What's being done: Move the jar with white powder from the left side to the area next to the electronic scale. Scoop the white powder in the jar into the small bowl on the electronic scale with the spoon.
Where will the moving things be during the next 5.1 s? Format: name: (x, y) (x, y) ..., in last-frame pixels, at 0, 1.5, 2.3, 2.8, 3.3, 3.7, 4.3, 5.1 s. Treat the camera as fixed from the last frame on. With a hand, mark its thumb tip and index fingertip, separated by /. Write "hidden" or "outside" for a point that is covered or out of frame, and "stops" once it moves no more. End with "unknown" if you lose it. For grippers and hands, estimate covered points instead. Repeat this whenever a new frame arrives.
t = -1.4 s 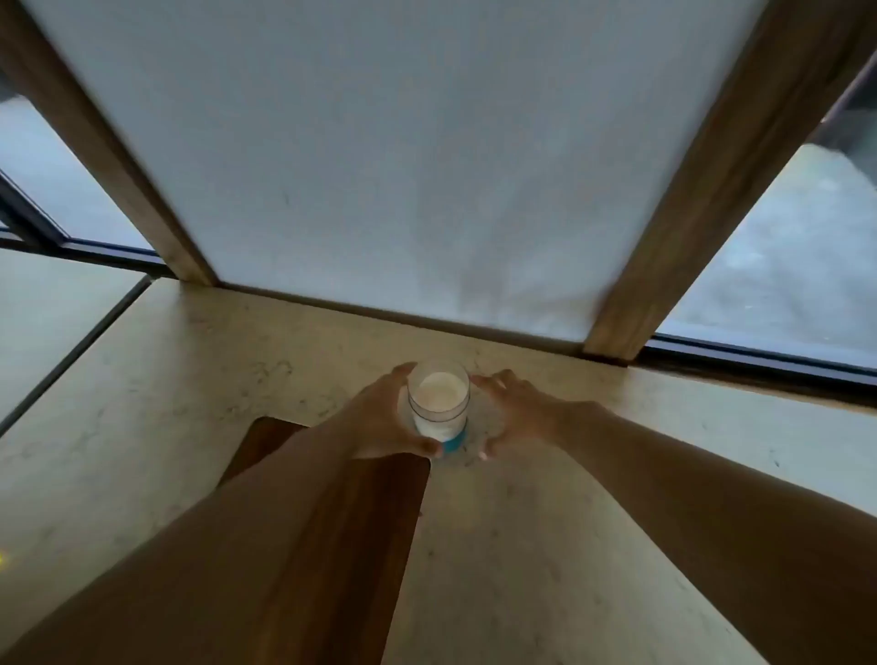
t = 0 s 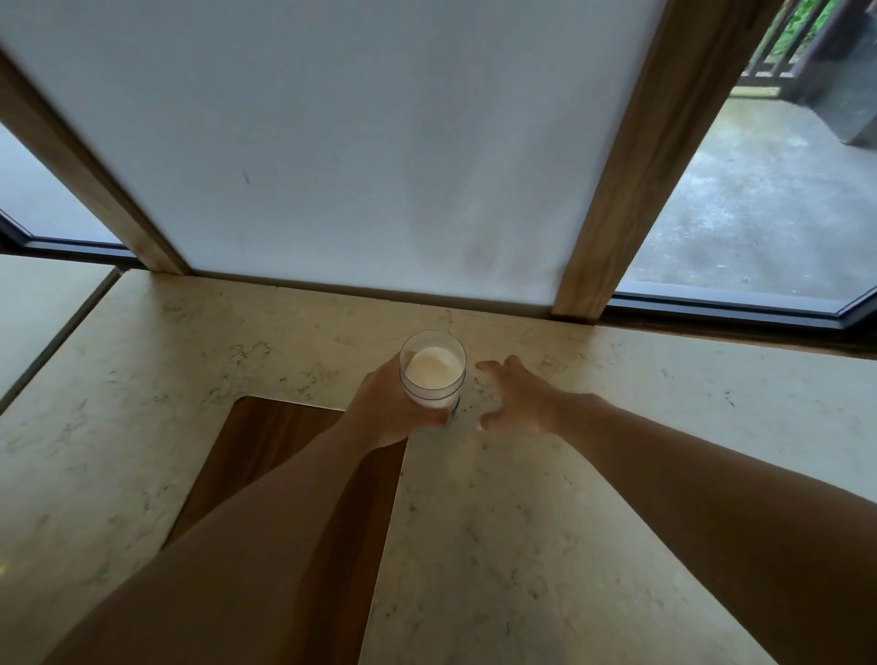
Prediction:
clear jar of white powder with blue base: (433, 377) outside outside outside outside outside outside outside
left hand: (453, 419)/(437, 355) outside outside outside outside outside outside outside
right hand: (478, 424)/(478, 357) outside outside outside outside outside outside outside

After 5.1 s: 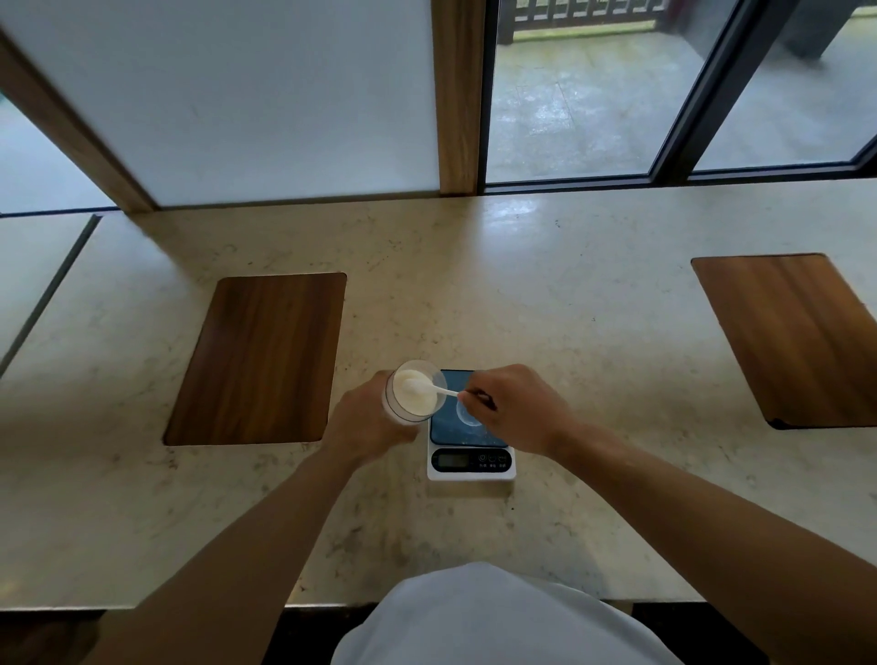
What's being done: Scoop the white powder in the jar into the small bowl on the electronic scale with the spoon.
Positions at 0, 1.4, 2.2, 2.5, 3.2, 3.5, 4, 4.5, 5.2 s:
clear jar of white powder with blue base: (412, 394) (421, 397) (417, 395) (404, 397) (391, 403) (393, 405) (398, 404) stops
small white spoon: (441, 389) (442, 401) (452, 378) (475, 378) (490, 406) (491, 406) (491, 404) (492, 402) (446, 380)
left hand: (426, 423)/(404, 376) (433, 428)/(410, 377) (432, 425)/(412, 385) (420, 431)/(396, 389) (406, 437)/(380, 393) (409, 437)/(384, 393) (412, 437)/(389, 395) (415, 440)/(394, 398) (420, 432)/(397, 391)
right hand: (462, 390)/(473, 403) (465, 390)/(472, 418) (488, 369)/(488, 394) (514, 368)/(514, 394) (524, 402)/(522, 423) (524, 400)/(523, 423) (516, 397)/(522, 418) (518, 410)/(526, 420) (481, 396)/(492, 395)

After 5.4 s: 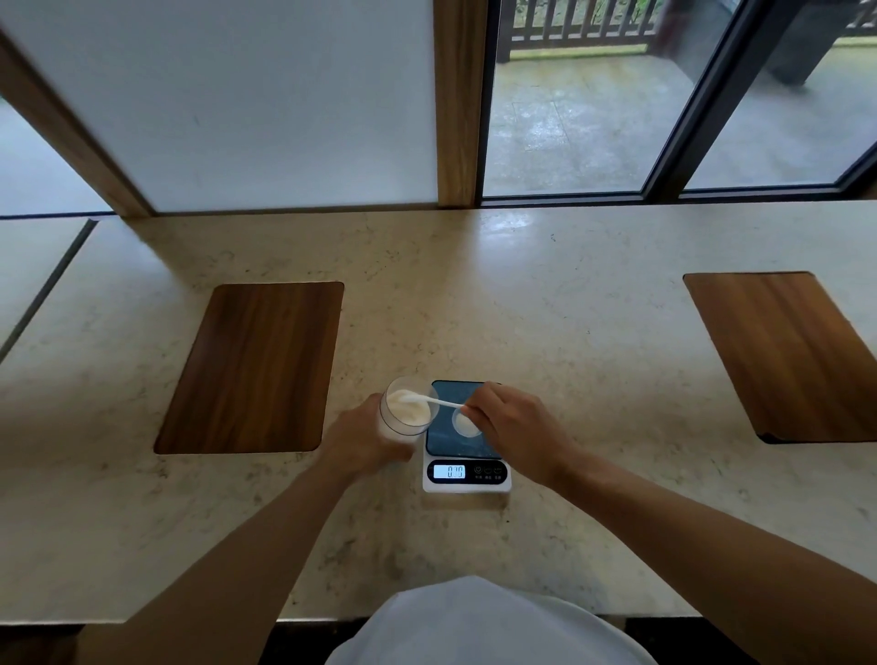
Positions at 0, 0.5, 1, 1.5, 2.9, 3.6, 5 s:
clear jar of white powder with blue base: (407, 410) (416, 418) (421, 428) (422, 430) (407, 423) (399, 426) (406, 421)
small white spoon: (433, 400) (434, 407) (439, 423) (441, 432) (460, 401) (488, 418) (488, 411)
left hand: (425, 441)/(407, 401) (428, 450)/(412, 401) (428, 462)/(414, 409) (429, 461)/(417, 412) (427, 451)/(415, 418) (414, 456)/(394, 412) (422, 452)/(402, 408)
right hand: (469, 411)/(478, 413) (461, 423)/(465, 418) (471, 426)/(463, 424) (467, 413)/(467, 440) (500, 392)/(498, 415) (521, 411)/(520, 432) (514, 410)/(522, 426)

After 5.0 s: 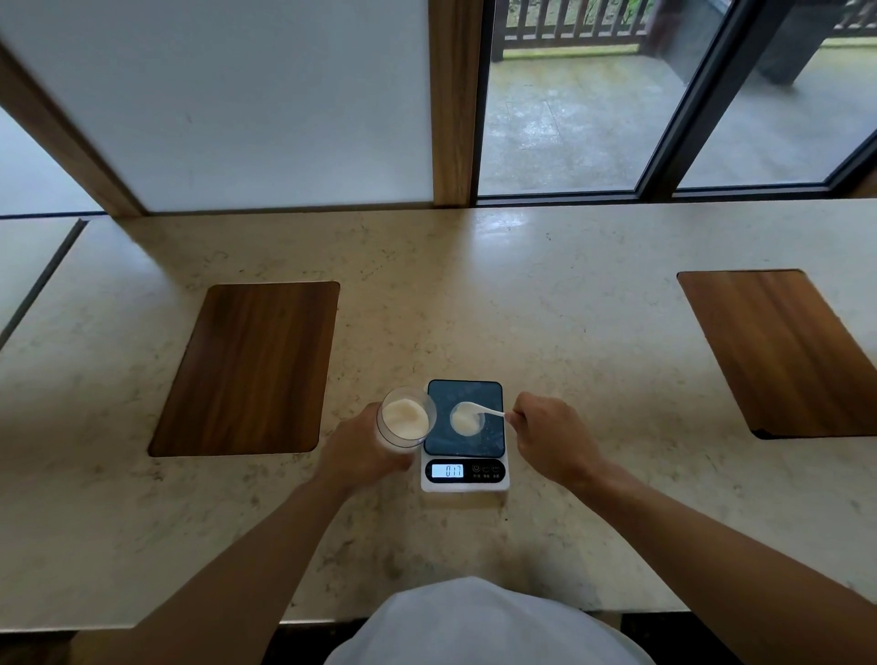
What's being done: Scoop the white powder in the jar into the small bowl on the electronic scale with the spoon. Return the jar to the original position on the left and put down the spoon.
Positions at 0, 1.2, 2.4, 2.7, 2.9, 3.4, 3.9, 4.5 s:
clear jar of white powder with blue base: (404, 421) (398, 413) (342, 295) (330, 264) (325, 244) (320, 236) stops
small white spoon: (486, 410) (486, 399) (397, 300) (383, 285) (382, 277) (381, 273) (381, 270) (398, 271)
left hand: (421, 452)/(400, 408) (415, 444)/(390, 397) (359, 316)/(338, 287) (348, 284)/(325, 262) (346, 261)/(319, 242) (339, 246)/(313, 229) (338, 253)/(308, 226) (345, 279)/(299, 253)
right hand: (512, 408)/(521, 424) (518, 405)/(517, 420) (414, 321)/(406, 324) (400, 302)/(391, 307) (397, 294)/(388, 300) (396, 292)/(388, 294) (394, 288)/(388, 290) (407, 296)/(402, 295)

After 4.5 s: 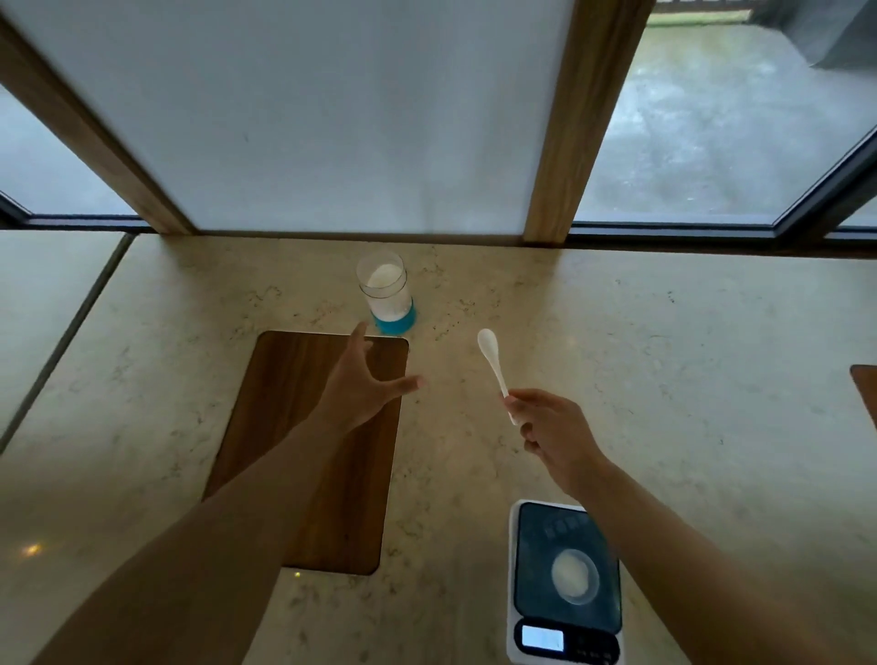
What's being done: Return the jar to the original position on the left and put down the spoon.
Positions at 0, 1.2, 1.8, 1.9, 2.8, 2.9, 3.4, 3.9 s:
small white spoon: (496, 366) (661, 623) (649, 621) stops
left hand: (429, 375)/(368, 322) outside/(502, 530) outside/(502, 563) outside/(501, 563) outside/(499, 571) outside/(498, 573) outside/(497, 578) outside/(499, 580)
right hand: (507, 403)/(500, 400) outside outside outside (650, 662)/outside (648, 660)/outside (645, 659)/outside (649, 664)/outside

